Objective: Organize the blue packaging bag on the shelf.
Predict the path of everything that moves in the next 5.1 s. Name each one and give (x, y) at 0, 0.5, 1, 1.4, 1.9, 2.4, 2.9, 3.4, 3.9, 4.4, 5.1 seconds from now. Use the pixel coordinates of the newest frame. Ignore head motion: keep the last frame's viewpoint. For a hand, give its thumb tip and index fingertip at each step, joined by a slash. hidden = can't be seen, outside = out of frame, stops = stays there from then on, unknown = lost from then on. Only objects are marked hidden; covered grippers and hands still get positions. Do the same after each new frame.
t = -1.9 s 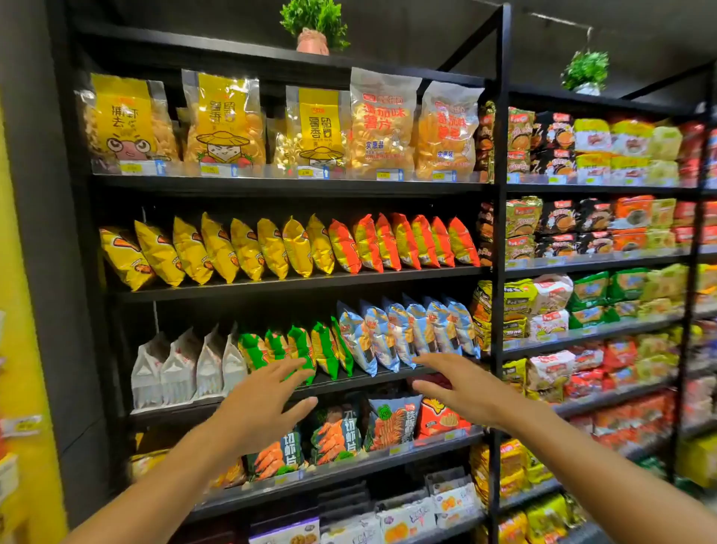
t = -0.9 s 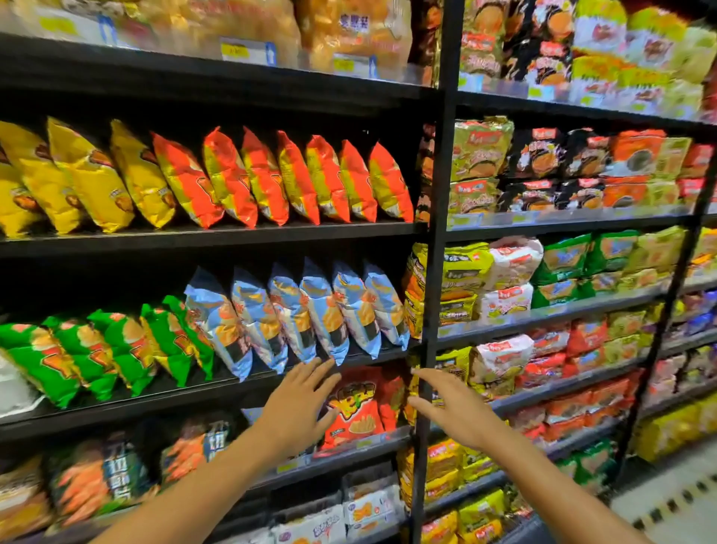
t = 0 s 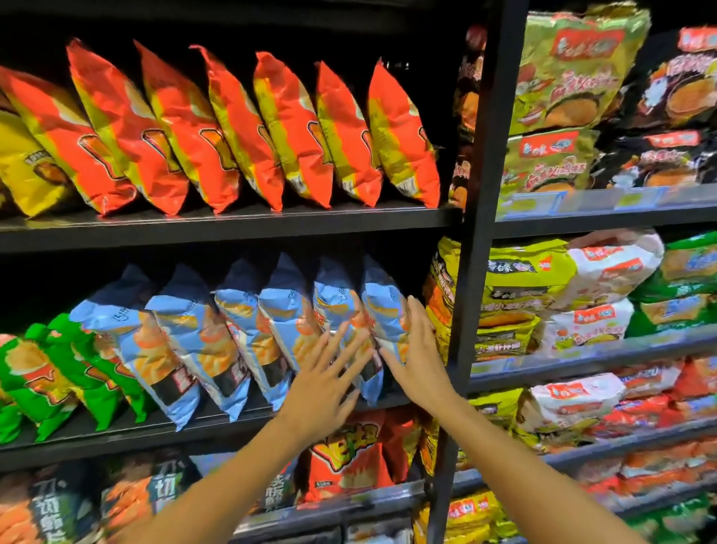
blue shrimp stick snack bag: (387, 312) (388, 307) (394, 335) (322, 399) (324, 525) outside outside outside (352, 493) (352, 507) (300, 493)
left hand: (359, 388)/(368, 345) (355, 389)/(365, 346) (384, 402)/(360, 344) (331, 409)/(307, 373) (308, 523)/(295, 469) (281, 516)/(288, 494) (288, 529)/(295, 519) (292, 514)/(291, 503) (291, 506)/(313, 462) (294, 515)/(317, 490) (265, 513)/(294, 506)
right hand: (382, 345)/(413, 299) (389, 342)/(417, 308) (390, 381)/(432, 340) (354, 470)/(367, 415) (351, 461)/(356, 440) (340, 497)/(340, 482) (351, 505)/(339, 501) (353, 502)/(349, 455) (378, 477)/(380, 457) (384, 480)/(385, 460) (340, 521)/(324, 483)

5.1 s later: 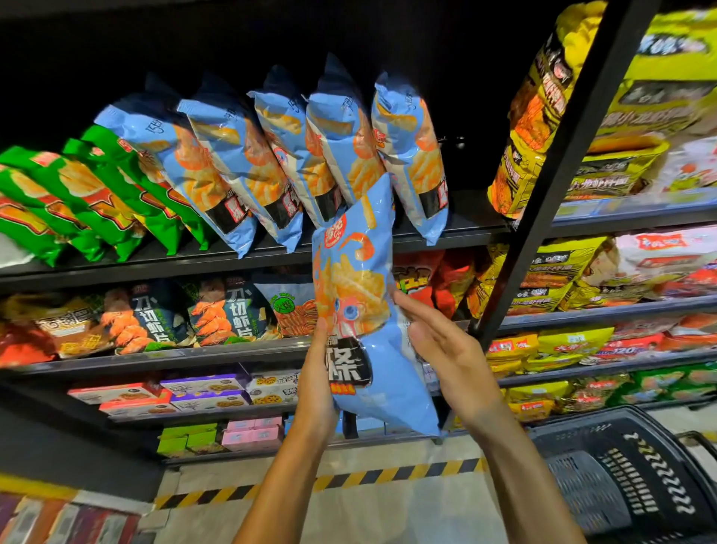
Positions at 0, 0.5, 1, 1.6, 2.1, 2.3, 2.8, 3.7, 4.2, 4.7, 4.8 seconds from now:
blue shrimp stick snack bag: (364, 308) (413, 309) (433, 373) (448, 391) (437, 401) (431, 409) (438, 383) (387, 351) (356, 267) (503, 107) (540, 90)
left hand: (332, 322)/(358, 320) (369, 328)/(350, 293) (377, 353)/(397, 336) (405, 374)/(399, 334) (383, 352)/(385, 342) (377, 339)/(382, 347) (331, 324)/(373, 323) (386, 375)/(318, 308) (377, 316)/(331, 254) (479, 247)/(456, 156) (484, 243)/(484, 154)
right hand: (410, 329)/(391, 298) (431, 339)/(425, 307) (482, 363)/(475, 312) (482, 365)/(476, 357) (474, 343)/(460, 345) (480, 331)/(481, 370) (495, 322)/(469, 341) (436, 373)/(431, 332) (430, 317)/(434, 276) (447, 205)/(519, 154) (470, 188)/(549, 142)

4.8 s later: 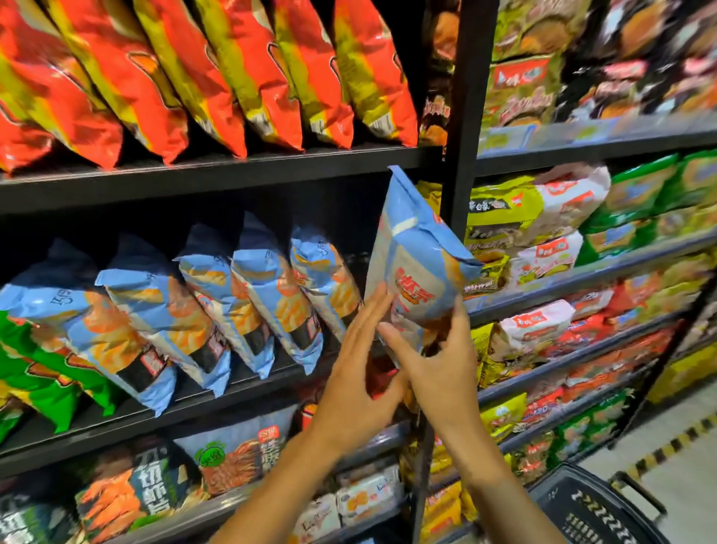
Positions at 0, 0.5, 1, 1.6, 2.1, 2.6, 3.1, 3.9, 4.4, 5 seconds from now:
blue shrimp stick snack bag: (417, 264) (392, 260) stops
blue shrimp stick snack bag: (326, 278) (326, 278) (326, 278) (326, 278) (332, 272) (329, 291) (333, 367) (358, 440) (356, 446) (372, 453)
left hand: (405, 364)/(389, 296) (340, 319)/(347, 280) (334, 314)/(342, 278) (318, 318)/(331, 283) (292, 339)/(299, 303) (340, 348)/(290, 292) (324, 380)/(312, 350) (337, 416)/(324, 411) (332, 428)/(327, 415) (351, 429)/(346, 415)
right hand: (385, 325)/(432, 282) (385, 286)/(413, 262) (380, 278)/(408, 277) (395, 308)/(422, 296) (326, 297)/(358, 263) (331, 346)/(369, 301) (373, 322)/(384, 289) (384, 386)/(381, 373) (381, 402)/(386, 396) (393, 423)/(391, 420)

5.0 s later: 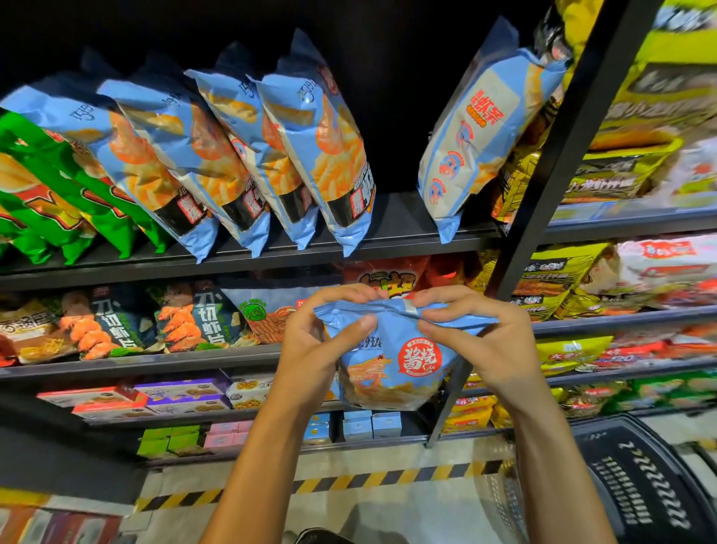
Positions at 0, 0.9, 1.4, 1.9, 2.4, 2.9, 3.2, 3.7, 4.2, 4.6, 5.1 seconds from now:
blue shrimp stick snack bag: (394, 351) (407, 323) (417, 341) (366, 312) (379, 304) (414, 346) (409, 381) (424, 388) (407, 392) (416, 381) (408, 348)
left hand: (374, 320)/(369, 303) (370, 285)/(338, 243) (346, 310)/(381, 301) (325, 309)/(336, 304) (340, 314)/(342, 289) (371, 349)/(382, 315) (370, 345)/(389, 329) (396, 402)/(398, 344) (359, 340)/(387, 353) (358, 340)/(392, 342) (364, 348)/(349, 302)
right hand: (427, 326)/(424, 323) (428, 336)/(432, 299) (466, 298)/(446, 290) (441, 305)/(420, 277) (399, 345)/(405, 287) (490, 356)/(498, 285) (433, 431)/(423, 352) (448, 359)/(444, 360) (457, 364)/(432, 349) (479, 335)/(457, 387) (451, 385)/(449, 332)

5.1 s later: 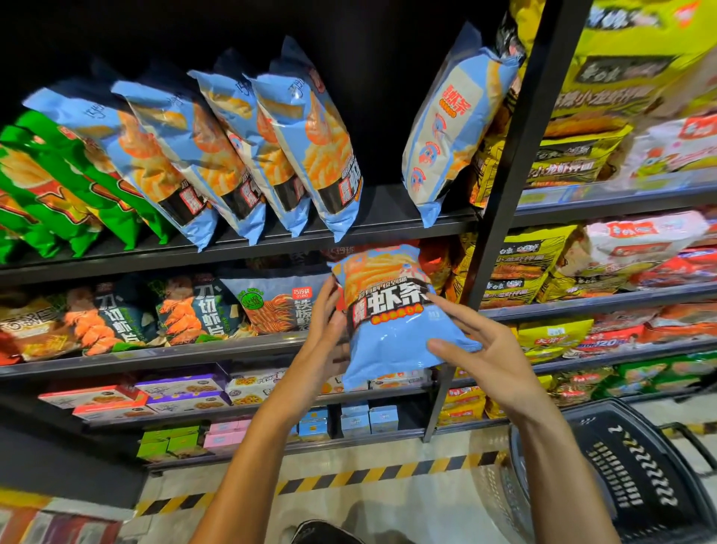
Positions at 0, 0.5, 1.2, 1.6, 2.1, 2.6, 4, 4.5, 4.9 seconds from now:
blue shrimp stick snack bag: (392, 312) (375, 263) (382, 80) (400, 111) (391, 124) stops
blue shrimp stick snack bag: (311, 144) (311, 144) (311, 144) (311, 144) (311, 144) (307, 121) (273, 277) (254, 289) (237, 292)
left hand: (352, 309)/(339, 276) (368, 290)/(363, 261) (391, 143)/(340, 82) (408, 181)/(371, 130) (389, 198)/(360, 140) (285, 235)/(284, 187) (240, 278)/(250, 249) (222, 267)/(220, 246) (210, 270)/(188, 247)
right hand: (431, 346)/(429, 300) (435, 326)/(429, 276) (425, 164)/(476, 159) (422, 175)/(464, 169) (435, 196)/(484, 160) (299, 169)/(338, 122) (286, 229)/(303, 206) (271, 269)/(282, 236) (268, 267)/(273, 249)

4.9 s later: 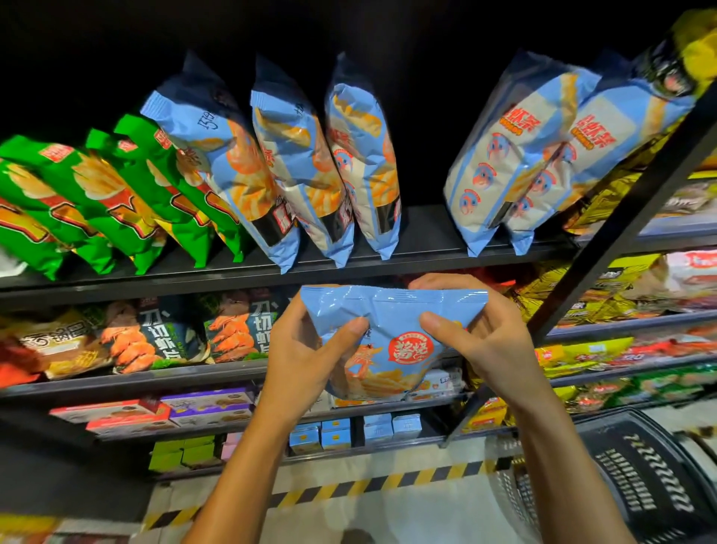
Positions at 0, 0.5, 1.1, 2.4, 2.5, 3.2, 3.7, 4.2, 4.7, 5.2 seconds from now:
blue shrimp stick snack bag: (389, 339) (388, 361) (391, 364) (416, 347) (413, 348) (368, 320) (383, 319) (441, 384) (514, 521) outside
left hand: (364, 315)/(350, 292) (364, 341)/(355, 308) (358, 344)/(360, 340) (352, 328)/(392, 320) (352, 331)/(388, 321) (327, 317)/(330, 308) (336, 325)/(350, 318) (404, 447)/(376, 350) (443, 468)/(447, 426) (475, 507)/(480, 462)
right hand: (432, 314)/(424, 290) (429, 329)/(424, 314) (432, 341)/(429, 310) (447, 325)/(431, 323) (456, 320)/(435, 317) (442, 313)/(421, 287) (399, 353)/(405, 311) (480, 381)/(461, 345) outside/(512, 460) (560, 506)/(546, 488)

